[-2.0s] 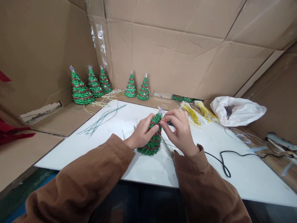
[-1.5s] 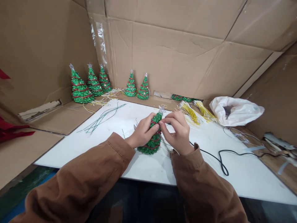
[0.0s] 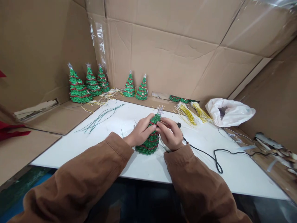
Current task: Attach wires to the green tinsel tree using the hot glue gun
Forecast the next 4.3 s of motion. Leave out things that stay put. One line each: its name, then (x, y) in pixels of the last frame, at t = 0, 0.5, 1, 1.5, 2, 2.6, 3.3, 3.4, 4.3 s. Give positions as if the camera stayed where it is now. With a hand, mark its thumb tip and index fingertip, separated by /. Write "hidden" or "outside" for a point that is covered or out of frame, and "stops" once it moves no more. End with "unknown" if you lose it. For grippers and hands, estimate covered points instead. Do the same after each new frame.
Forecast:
right hand: (159, 130)/(156, 125) (160, 127)/(158, 132) (160, 128)/(157, 132) (159, 129)/(156, 127) stops

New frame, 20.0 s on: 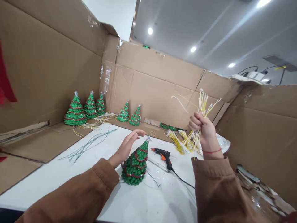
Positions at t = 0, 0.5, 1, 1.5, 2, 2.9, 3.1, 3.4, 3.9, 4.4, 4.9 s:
bundle of yellow and white LED wires: (199, 123) (170, 134) (178, 136) (178, 137) (178, 137) (176, 140) (179, 142) (188, 141) (181, 142) (179, 142) (177, 143)
left hand: (139, 133)/(145, 135) (125, 84)/(140, 84) (154, 103)/(154, 103) (158, 109)/(153, 110) (163, 114)/(156, 114) (165, 114)/(164, 111) (123, 87)/(130, 96) (104, 75)/(114, 90) (178, 122)/(169, 113) (179, 125)/(171, 123) (134, 88)/(134, 100)
right hand: (195, 114)/(199, 120) (164, 126)/(165, 135) (171, 134)/(173, 143) (173, 135)/(173, 143) (171, 135)/(172, 144) (172, 140)/(173, 149) (172, 140)/(173, 149) (183, 134)/(184, 144) (179, 139)/(179, 148) (178, 142)/(177, 150) (175, 144)/(175, 152)

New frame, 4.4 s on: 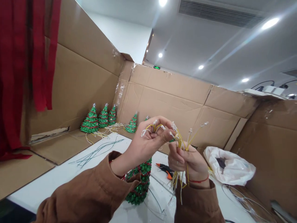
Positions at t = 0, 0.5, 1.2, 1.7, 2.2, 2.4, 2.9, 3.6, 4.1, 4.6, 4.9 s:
bundle of yellow and white LED wires: (181, 152) (177, 152) (178, 155) (165, 140) (185, 150) (185, 151) (179, 150) (171, 140) (181, 142) (181, 141) (170, 135)
left hand: (179, 133)/(172, 132) (138, 99)/(138, 109) (172, 135)/(170, 134) (110, 95)/(108, 99) (177, 136)/(172, 125) (176, 137)/(167, 128) (158, 112)/(154, 119) (116, 91)/(119, 105) (106, 88)/(109, 94) (98, 89)/(99, 95) (119, 93)/(121, 103)
right hand: (180, 152)/(181, 162) (177, 154)/(179, 165) (175, 154)/(178, 165) (171, 152)/(174, 162) (183, 147)/(185, 159) (183, 147)/(184, 160) (177, 150)/(178, 163) (177, 149)/(178, 162) (184, 145)/(187, 158) (181, 141)/(185, 154) (180, 141)/(184, 154)

